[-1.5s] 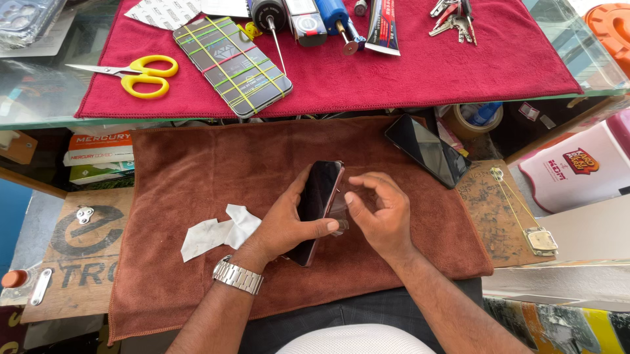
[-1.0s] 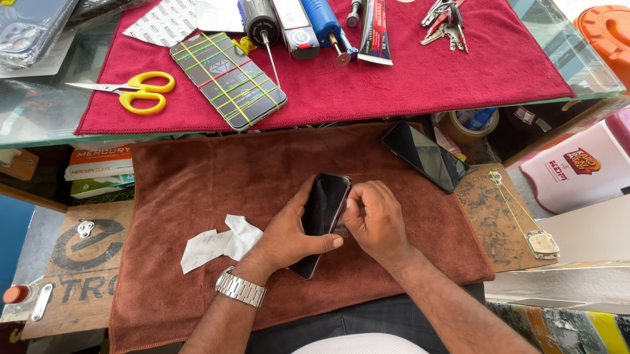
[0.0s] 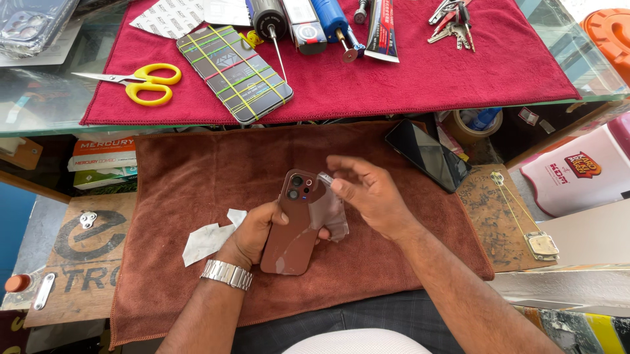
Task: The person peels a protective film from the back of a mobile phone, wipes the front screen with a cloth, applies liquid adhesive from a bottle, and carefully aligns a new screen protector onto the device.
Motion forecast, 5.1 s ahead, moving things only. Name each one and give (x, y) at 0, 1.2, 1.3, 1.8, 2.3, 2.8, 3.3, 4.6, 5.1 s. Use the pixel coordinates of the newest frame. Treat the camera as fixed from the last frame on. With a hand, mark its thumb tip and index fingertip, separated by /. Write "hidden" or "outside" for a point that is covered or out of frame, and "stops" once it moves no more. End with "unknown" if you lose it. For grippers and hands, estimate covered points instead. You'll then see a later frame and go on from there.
maroon smartphone: (293, 223) (292, 207) (292, 206) (290, 201) (283, 197) (275, 199) (296, 205) (307, 215) (304, 217)
crumpled clear plastic film: (328, 213) (312, 232) (315, 233) (324, 254) (335, 287) (410, 219) (403, 190) stops
left hand: (284, 215)/(319, 208) (286, 182)/(296, 184) (285, 181)/(296, 180) (277, 176)/(291, 177) (267, 174)/(283, 172) (238, 177)/(282, 167) (299, 195)/(300, 168) (299, 197)/(331, 184) (298, 199)/(330, 191)
right hand: (337, 184)/(330, 164) (346, 236)/(342, 237) (350, 243)/(347, 247) (379, 300)/(380, 296) (395, 330)/(401, 322) (429, 187)/(444, 178) (368, 200)/(370, 176) (318, 212)/(338, 177) (319, 213)/(335, 179)

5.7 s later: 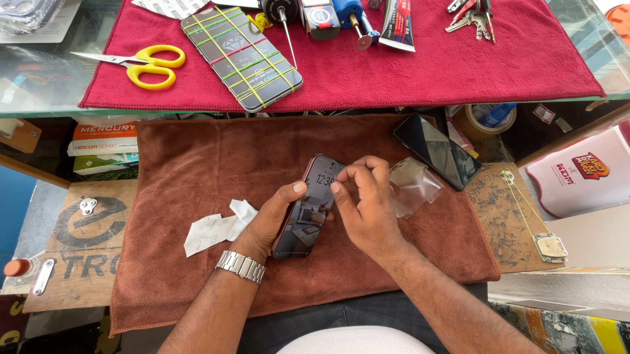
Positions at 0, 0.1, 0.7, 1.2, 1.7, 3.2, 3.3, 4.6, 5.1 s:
maroon smartphone: (307, 207) (307, 208) (294, 194) (299, 206) (309, 211) (332, 219) stops
flat clear screen film: (308, 207) (308, 208) (280, 347) (551, 61) (605, 59) (533, 63) stops
needle-tip squeeze bottle: hidden hidden hidden outside outside outside outside (352, 302) (399, 261)
thin translucent needle cap: hidden hidden hidden hidden hidden hidden hidden (326, 271) (173, 198)
white wipe: (242, 215) (242, 215) (242, 215) (242, 215) (242, 215) (257, 231) (279, 225) (240, 212) (240, 212)
white wipe: (206, 233) (206, 233) (206, 233) (206, 233) (206, 233) (252, 250) (251, 249) (233, 239) (233, 239)
left hand: (299, 183)/(327, 194) (298, 183)/(326, 196) (266, 165)/(313, 160) (268, 158)/(316, 164) (277, 163)/(327, 167) (246, 229)/(244, 220) (267, 231)/(262, 222) (337, 272)/(356, 287) (186, 195)/(178, 219)
right hand: (333, 186)/(340, 178) (337, 182)/(344, 179) (363, 319)/(354, 312) (585, 148)/(580, 161) outside/(599, 134) (370, 203)/(376, 177) (399, 129)/(413, 109) (370, 327)/(343, 285) (393, 279)/(385, 241)

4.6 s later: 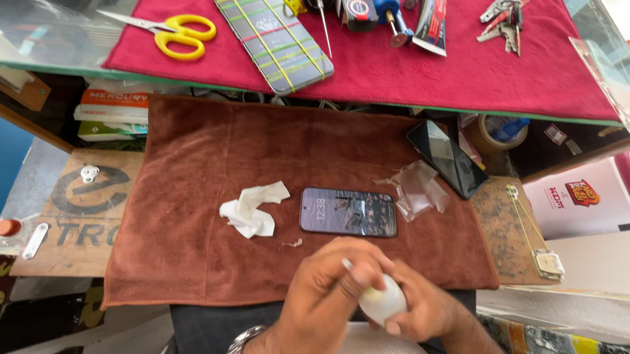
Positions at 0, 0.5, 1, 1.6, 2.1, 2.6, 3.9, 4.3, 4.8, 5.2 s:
needle-tip squeeze bottle: (382, 299) (413, 262) (424, 220) (410, 214) (406, 213) (411, 207) (387, 149) (371, 113) (377, 111) (377, 111)
thin translucent needle cap: (348, 265) (186, 174) (199, 193) (212, 212) (212, 212) (219, 207) hidden hidden hidden hidden
black smartphone: (447, 159) (447, 159) (447, 159) (447, 159) (447, 159) (447, 159) (447, 159) (447, 159) (437, 150) (441, 159)
left hand: (364, 268)/(378, 285) (200, 172)/(187, 197) (273, 228)/(266, 189) (316, 247)/(308, 187) (318, 231)/(298, 181) (207, 205)/(206, 192) (253, 193)/(248, 186) stops
right hand: (379, 326)/(349, 282) (400, 281)/(393, 242) (407, 231)/(425, 199) (411, 230)/(406, 193) (412, 226)/(402, 194) (415, 222)/(409, 190) (374, 162)/(398, 131) (371, 102)/(386, 88) (441, 144)/(443, 124) (462, 173)/(477, 148)

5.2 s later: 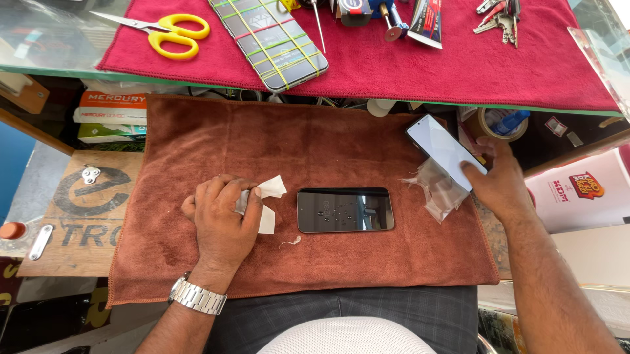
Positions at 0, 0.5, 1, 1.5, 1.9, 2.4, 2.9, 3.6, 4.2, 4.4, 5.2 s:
black smartphone: (446, 153) (444, 154) (465, 140) (461, 117) (473, 117) hidden hidden hidden hidden hidden hidden
white wipe: (270, 188) (269, 187) (270, 182) (268, 177) (273, 176) (289, 173) (388, 230) (322, 216) (284, 199) (288, 198) (289, 237)
left hand: (258, 191)/(253, 187) (256, 192)/(252, 188) (258, 190)/(253, 185) (258, 190)/(254, 188) (261, 190)/(256, 187) (274, 189)/(271, 184) (307, 238)/(282, 177) (306, 252)/(293, 193) (302, 254)/(289, 187) (300, 254)/(286, 184) (275, 233)/(286, 197)
right hand: (468, 167)/(483, 142) (437, 157)/(454, 132) (445, 110)/(495, 89) (472, 45)/(484, 45) (456, 61)/(471, 57) (393, 161)/(396, 150) (381, 214)/(376, 219) (345, 228)/(333, 216) (307, 214)/(295, 197) (310, 214)/(297, 199) (314, 247)/(300, 238)

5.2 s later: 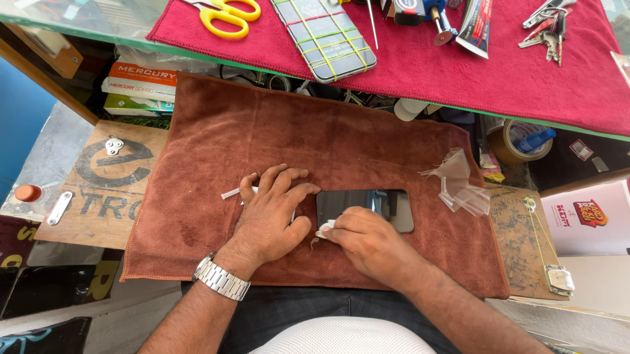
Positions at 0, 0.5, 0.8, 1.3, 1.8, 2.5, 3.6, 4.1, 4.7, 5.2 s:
white wipe: (327, 229) (407, 211) (328, 205) (384, 185) (419, 204) (345, 208) (325, 223) (380, 227) (341, 232) (335, 231)
left hand: (299, 224)/(312, 190) (330, 245)/(321, 187) (328, 246)/(322, 186) (330, 246)/(324, 185) (332, 249)/(325, 187) (329, 247)/(323, 185) (305, 225)/(316, 190) stops
right hand: (337, 242)/(325, 232) (406, 230)/(404, 211) (336, 228)/(323, 205) (385, 207)/(383, 188) (414, 226)/(414, 211) (352, 228)/(341, 214) (332, 239)/(317, 229) (393, 242)/(374, 235) (347, 251)/(332, 239) (343, 250)/(327, 237)

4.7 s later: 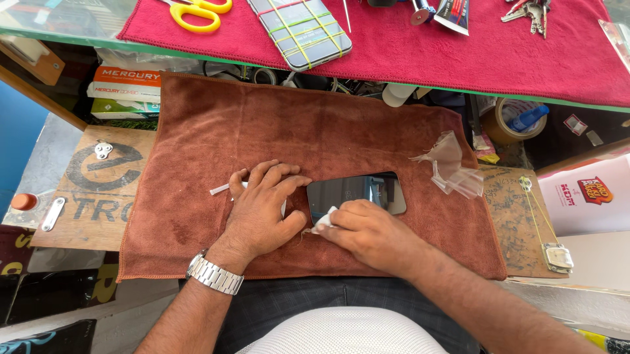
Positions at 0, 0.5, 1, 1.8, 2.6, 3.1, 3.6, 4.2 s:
needle-tip squeeze bottle: (398, 93) (398, 93) (398, 93) (398, 93) (398, 93) (407, 101) (415, 171) (422, 188)
thin translucent needle cap: (222, 189) (222, 189) (222, 189) (234, 180) (230, 184) stops
white wipe: (325, 220) (319, 220) (341, 210) (404, 177) (415, 177) (415, 114) stops
white wipe: (282, 206) (282, 206) (282, 206) (282, 206) (294, 177) (315, 151) (313, 163) (316, 164)
left hand: (296, 218)/(304, 182) (297, 217)/(306, 181) (298, 219)/(306, 182) (224, 176)/(221, 155) (275, 184)/(274, 175) (297, 169)/(302, 166) (299, 172)/(298, 174) (303, 174)/(302, 169)
right hand: (336, 241)/(321, 229) (332, 239)/(315, 228) (358, 227)/(336, 210) (398, 203)/(396, 179) (418, 185)/(411, 170) (392, 96)/(428, 70) (427, 182)/(409, 161) (433, 200)/(420, 181)

